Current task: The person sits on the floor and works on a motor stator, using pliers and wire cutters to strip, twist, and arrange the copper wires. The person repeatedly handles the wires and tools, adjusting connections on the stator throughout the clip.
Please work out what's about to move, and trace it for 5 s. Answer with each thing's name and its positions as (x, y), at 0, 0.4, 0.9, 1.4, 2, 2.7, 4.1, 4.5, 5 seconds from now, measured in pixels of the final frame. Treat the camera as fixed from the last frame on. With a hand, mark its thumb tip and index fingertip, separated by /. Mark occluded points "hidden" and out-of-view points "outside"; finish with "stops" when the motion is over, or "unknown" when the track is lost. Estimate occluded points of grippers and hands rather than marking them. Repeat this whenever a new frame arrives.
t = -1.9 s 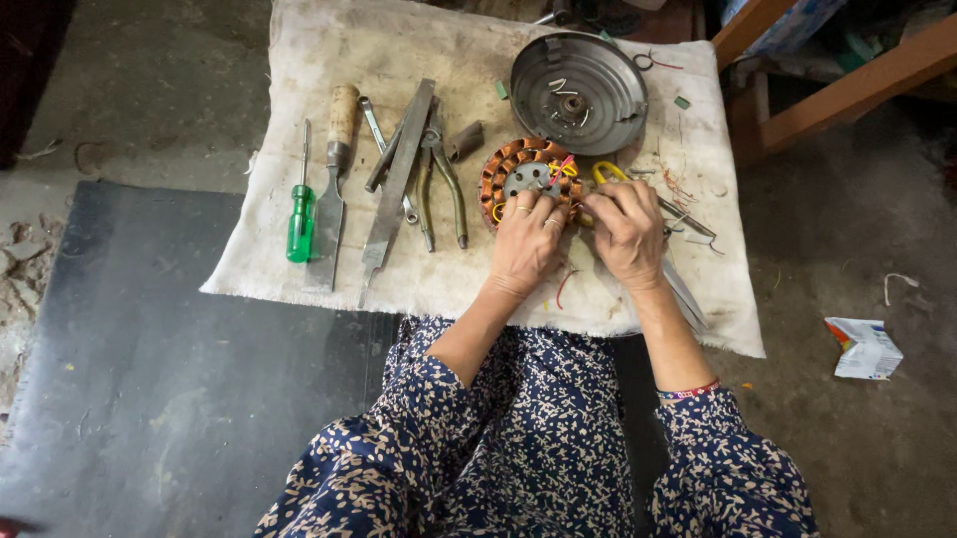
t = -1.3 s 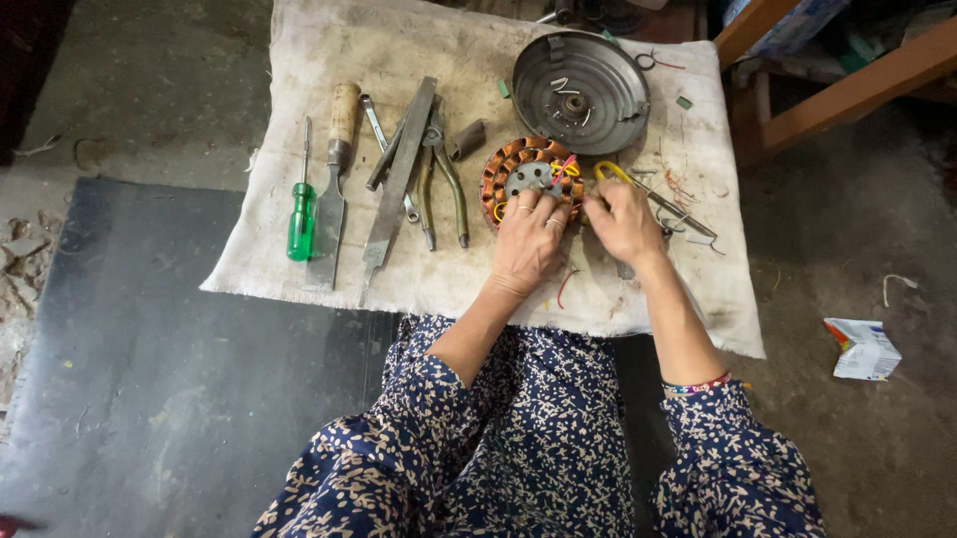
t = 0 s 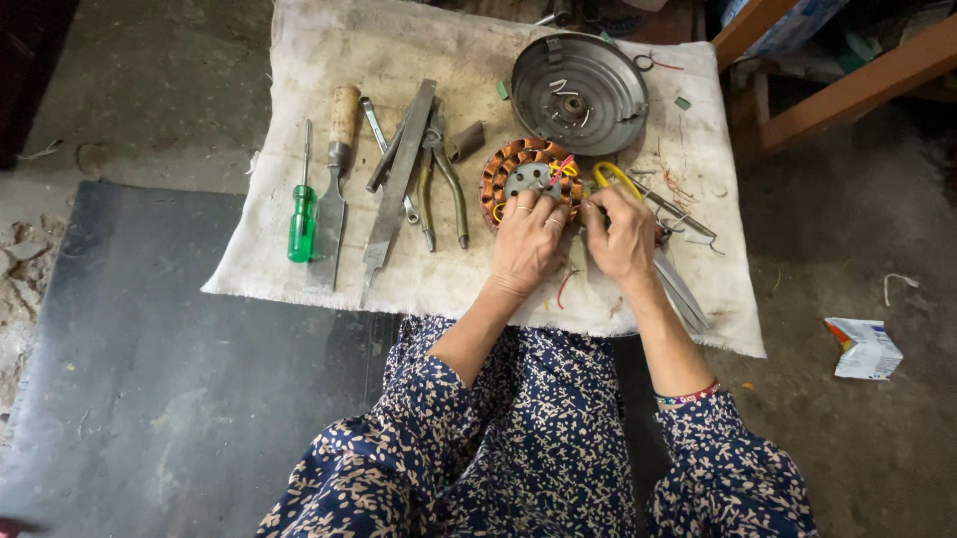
right hand: (587, 199)/(591, 199) (589, 187)/(582, 202) (596, 208)/(593, 198) (588, 203)/(593, 203) (594, 193)/(588, 214) (599, 208)/(595, 197) (599, 206)/(593, 198) (588, 200)/(589, 201) (607, 191)/(610, 194)

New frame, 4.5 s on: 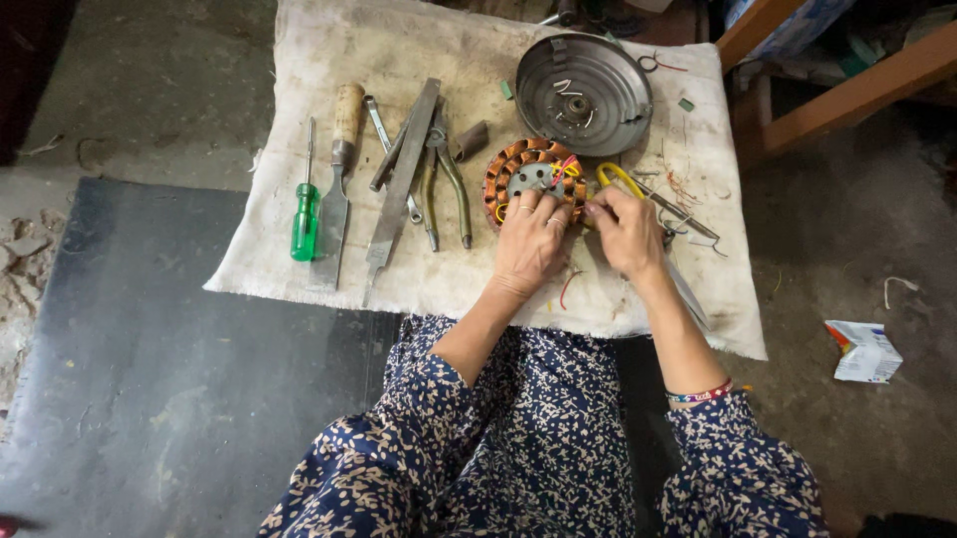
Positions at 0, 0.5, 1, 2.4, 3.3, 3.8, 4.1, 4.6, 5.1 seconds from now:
right hand: (589, 200)/(591, 201) (609, 191)/(612, 194) (594, 211)/(600, 199) (596, 197)/(592, 206) (604, 209)/(597, 198) (593, 204)/(597, 210) (593, 200)/(599, 215) (595, 220)/(598, 203) (605, 206)/(599, 200)

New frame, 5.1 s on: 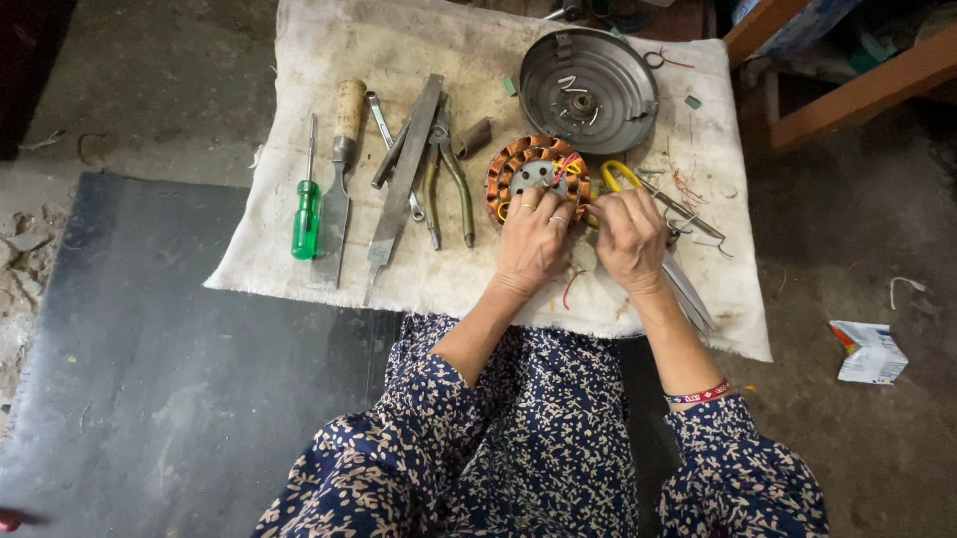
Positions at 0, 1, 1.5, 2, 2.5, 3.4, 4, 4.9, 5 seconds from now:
left hand: (580, 228)/(573, 204) (574, 229)/(572, 204) (580, 228)/(572, 204) (575, 226)/(572, 202) (565, 229)/(566, 212) (465, 183)/(459, 178) stops
right hand: (608, 204)/(601, 197) (611, 210)/(601, 198) (596, 205)/(602, 205) (594, 191)/(600, 221) (593, 197)/(601, 217) (670, 206)/(625, 230) (645, 209)/(609, 234) (638, 209)/(610, 232) (622, 214)/(616, 223)

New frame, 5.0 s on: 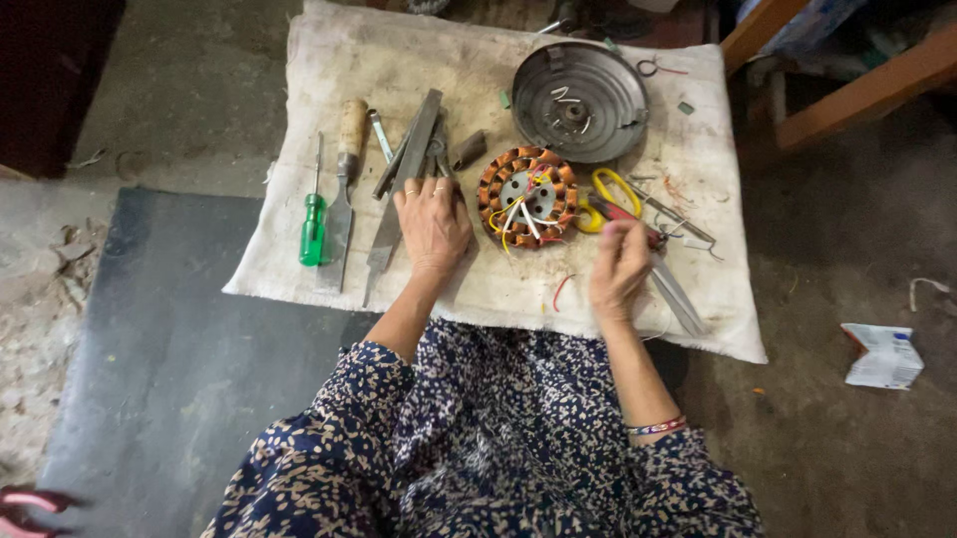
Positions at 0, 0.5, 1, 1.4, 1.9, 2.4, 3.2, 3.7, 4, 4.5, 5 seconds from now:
left hand: (457, 201)/(452, 191) (459, 199)/(452, 190) (457, 201)/(449, 188) (455, 199)/(449, 187) (459, 186)/(453, 180) (488, 198)/(478, 168) (515, 202)/(516, 196) (531, 238)/(508, 198) (519, 271)/(463, 169) (511, 249)/(464, 169) (492, 242)/(485, 198)
right hand: (610, 224)/(608, 233) (503, 258)/(516, 252) (505, 255)/(513, 256) (517, 236)/(522, 235) (547, 211)/(552, 215) (542, 216)/(548, 212) (597, 173)/(601, 178) (601, 202)/(599, 196) (604, 198)/(602, 189) (594, 204)/(594, 178) (593, 199)/(594, 178)

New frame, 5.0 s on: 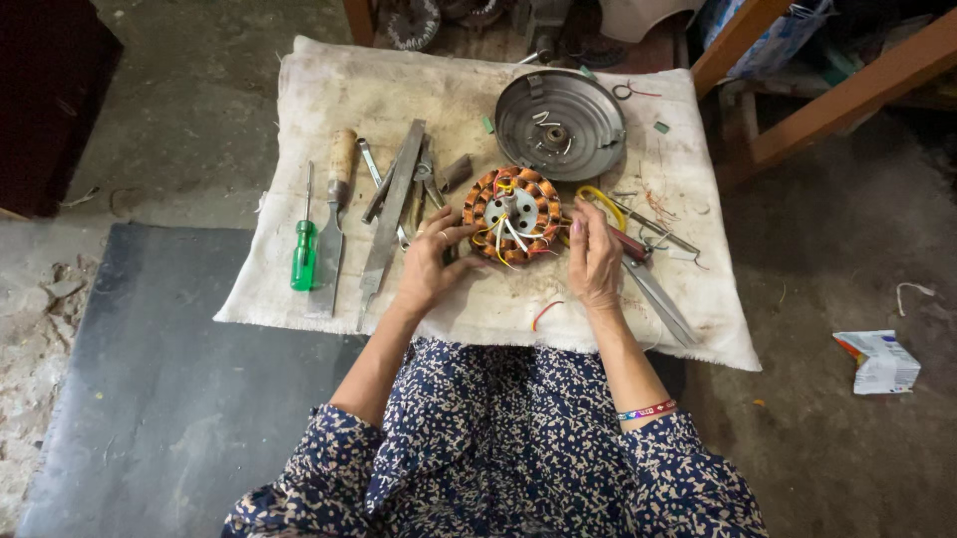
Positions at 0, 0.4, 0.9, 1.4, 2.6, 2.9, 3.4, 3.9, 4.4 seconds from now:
left hand: (484, 266)/(475, 223) (478, 245)/(478, 226) (506, 233)/(507, 229) (518, 216)/(511, 214) (510, 229)/(509, 225) (500, 225)/(500, 216) (491, 270)/(488, 251) (495, 269)/(498, 251) (512, 240)/(507, 237)
right hand: (580, 220)/(580, 200) (577, 220)/(579, 200) (574, 215)/(578, 195) (571, 215)/(575, 197) (529, 212)/(526, 195) (544, 186)/(556, 161) (599, 225)/(607, 212) (587, 232)/(592, 214) (583, 228)/(589, 214)

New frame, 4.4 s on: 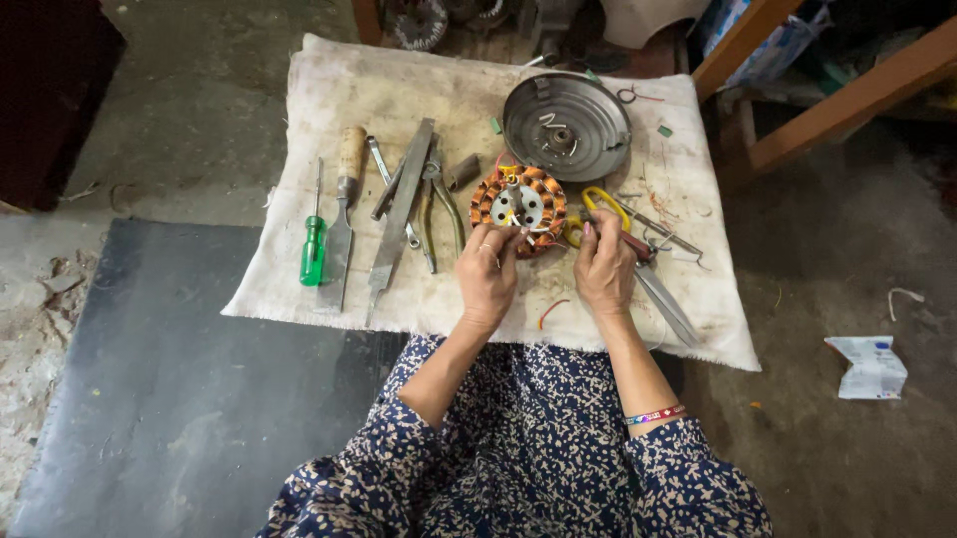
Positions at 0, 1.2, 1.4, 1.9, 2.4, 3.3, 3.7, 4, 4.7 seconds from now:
left hand: (519, 235)/(515, 231) (471, 216)/(472, 238) (476, 212)/(474, 238) (479, 213)/(474, 238) (482, 214)/(474, 240) (517, 258)/(519, 244) (541, 225)/(536, 220) (540, 229)/(536, 225) (545, 237)/(542, 232)
right hand: (589, 225)/(595, 211) (536, 220)/(550, 212) (540, 218)/(553, 220) (558, 204)/(558, 200) (555, 201)/(560, 197) (586, 226)/(585, 225) (581, 225)/(581, 224) (583, 231)/(584, 226) (574, 215)/(561, 194)

